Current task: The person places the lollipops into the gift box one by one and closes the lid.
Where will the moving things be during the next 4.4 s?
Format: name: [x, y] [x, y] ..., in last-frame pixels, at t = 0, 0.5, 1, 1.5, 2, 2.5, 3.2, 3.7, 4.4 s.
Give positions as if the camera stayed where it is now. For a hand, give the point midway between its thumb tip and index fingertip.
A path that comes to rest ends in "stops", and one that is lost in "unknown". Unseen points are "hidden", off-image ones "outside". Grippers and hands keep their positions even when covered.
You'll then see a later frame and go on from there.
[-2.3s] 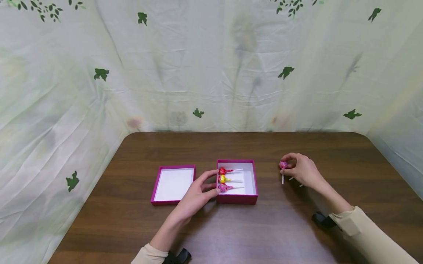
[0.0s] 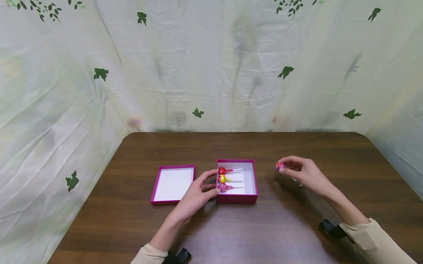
pink lollipop: [280, 166] [277, 166] [268, 167] [254, 170] [235, 175] [228, 185] [225, 190] [224, 191] hidden
right hand: [272, 168] [269, 168] [261, 168] [247, 171] [228, 177] [221, 186] [219, 191] [220, 192] [218, 188]

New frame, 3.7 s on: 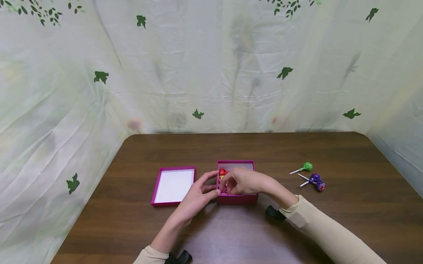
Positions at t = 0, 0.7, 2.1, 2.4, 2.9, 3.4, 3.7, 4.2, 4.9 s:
purple lollipop: [315, 179] [315, 179] [315, 179] [315, 179] [315, 179] [312, 175] [311, 173] [305, 172] [299, 170]
right hand: [220, 193] [218, 189] [287, 176] [299, 174] [306, 174] [302, 174] [299, 172] [296, 172] [290, 170]

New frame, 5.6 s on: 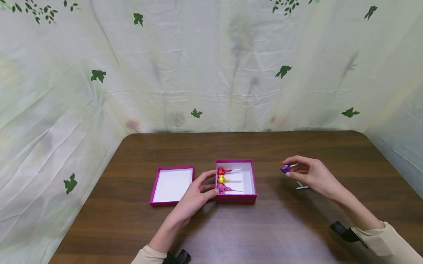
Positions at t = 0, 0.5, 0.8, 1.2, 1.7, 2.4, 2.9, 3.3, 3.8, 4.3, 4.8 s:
purple lollipop: [286, 169] [275, 169] [270, 168] [263, 169] [249, 169] [231, 169] [229, 170] [227, 173] [228, 173] stops
right hand: [278, 170] [269, 170] [264, 169] [257, 170] [244, 169] [227, 169] [225, 171] stops

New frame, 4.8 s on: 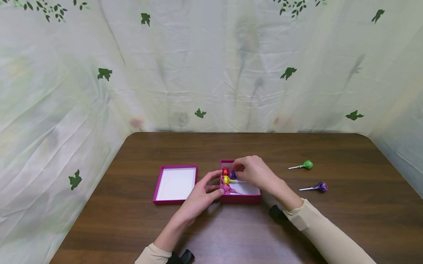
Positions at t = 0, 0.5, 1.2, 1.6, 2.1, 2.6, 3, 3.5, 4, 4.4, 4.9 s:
purple lollipop: [323, 187] [323, 187] hidden hidden [321, 188] [313, 184] [308, 182] [305, 181] [299, 178] [291, 175] [282, 172]
right hand: [228, 172] [234, 171] [276, 172] [301, 177] [315, 183] [304, 183] [299, 182] [295, 180] [290, 180] [283, 177] [274, 173]

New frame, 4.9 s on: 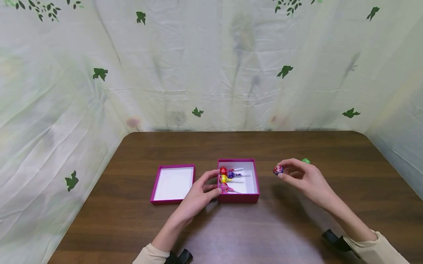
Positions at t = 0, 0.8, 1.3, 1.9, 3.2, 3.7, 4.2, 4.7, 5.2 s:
purple lollipop: [278, 170] [260, 167] [246, 167] [236, 172] [232, 182] stops
right hand: [271, 172] [255, 169] [241, 168] [230, 174] [226, 183] [226, 182] [231, 172] [253, 161] [283, 157]

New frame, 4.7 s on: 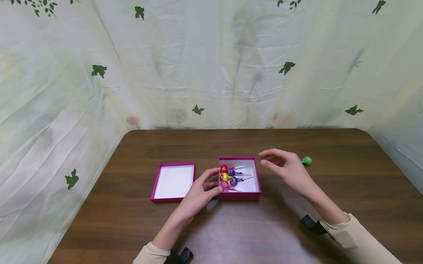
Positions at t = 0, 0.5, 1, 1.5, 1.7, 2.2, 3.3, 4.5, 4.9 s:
green lollipop: [307, 161] [307, 161] [307, 161] [304, 161] [302, 157] [299, 155] [296, 158] [282, 160] [269, 162]
right hand: [254, 160] [285, 156] [300, 155] [298, 157] [295, 156] [290, 156] [287, 158] [274, 163] [262, 164]

